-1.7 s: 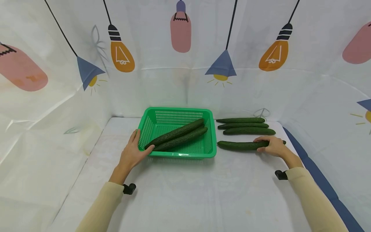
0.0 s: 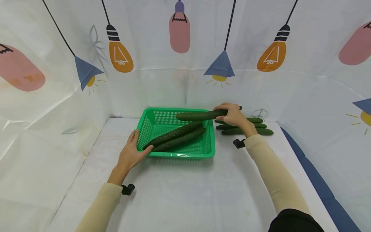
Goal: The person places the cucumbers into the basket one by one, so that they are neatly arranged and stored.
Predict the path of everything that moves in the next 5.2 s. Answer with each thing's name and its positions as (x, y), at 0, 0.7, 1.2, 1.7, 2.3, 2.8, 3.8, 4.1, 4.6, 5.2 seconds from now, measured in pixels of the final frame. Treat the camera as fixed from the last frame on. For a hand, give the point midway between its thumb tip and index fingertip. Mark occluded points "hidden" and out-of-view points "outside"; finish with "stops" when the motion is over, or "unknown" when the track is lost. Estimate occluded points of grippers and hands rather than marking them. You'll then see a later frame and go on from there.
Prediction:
long curved dark green cucumber: (209, 115) (184, 120) (173, 124) (172, 126) (172, 127) (175, 124) (180, 123) stops
right hand: (216, 115) (189, 118) (176, 121) (175, 123) (178, 123) (179, 123) (183, 120) (186, 115) (210, 112) (232, 124)

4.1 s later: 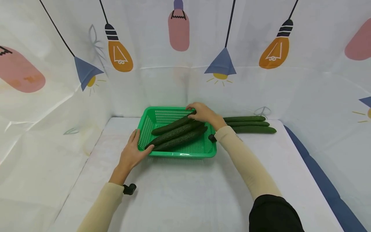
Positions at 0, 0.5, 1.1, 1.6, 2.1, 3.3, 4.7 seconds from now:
thick dark green cucumber: (249, 130) (249, 130) (249, 130) (249, 130) (250, 129) (254, 138) (251, 140)
right hand: (187, 114) (211, 111) (233, 122) (249, 128) (255, 129) (259, 137) (256, 141)

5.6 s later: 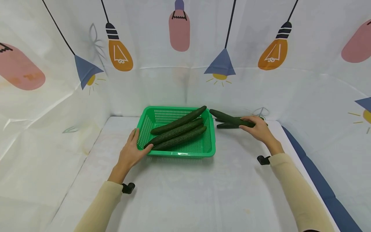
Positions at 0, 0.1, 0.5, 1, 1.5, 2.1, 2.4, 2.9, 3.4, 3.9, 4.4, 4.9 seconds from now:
thick dark green cucumber: (237, 121) (234, 120) (221, 117) (202, 116) (183, 120) (175, 131) stops
right hand: (243, 123) (240, 123) (226, 119) (206, 117) (187, 119) (178, 130) (178, 132) (178, 133) (179, 134) (179, 134) (179, 133) (184, 127)

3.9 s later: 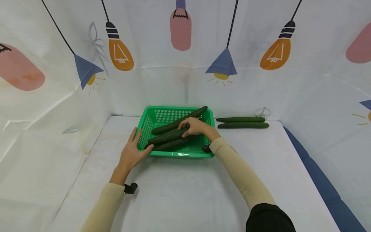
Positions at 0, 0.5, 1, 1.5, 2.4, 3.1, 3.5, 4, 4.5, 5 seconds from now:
slender dark green cucumber: (243, 125) (243, 125) (243, 125) (243, 125) (243, 125) (242, 124) (243, 126) (246, 131) (246, 135) (246, 135)
right hand: (180, 134) (180, 134) (184, 128) (200, 117) (239, 122) (247, 124) (248, 125) (254, 130) (257, 136) (257, 136)

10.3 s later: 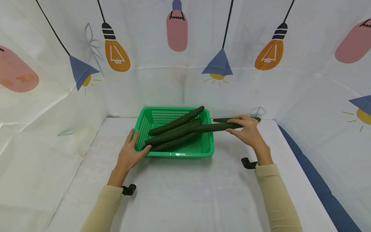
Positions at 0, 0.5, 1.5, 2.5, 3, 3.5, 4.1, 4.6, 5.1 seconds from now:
slender dark green cucumber: (217, 127) (201, 126) (179, 122) (173, 125) stops
right hand: (229, 127) (212, 124) (189, 118) (181, 121) (181, 123) (181, 124) (183, 122) (192, 113) (215, 112)

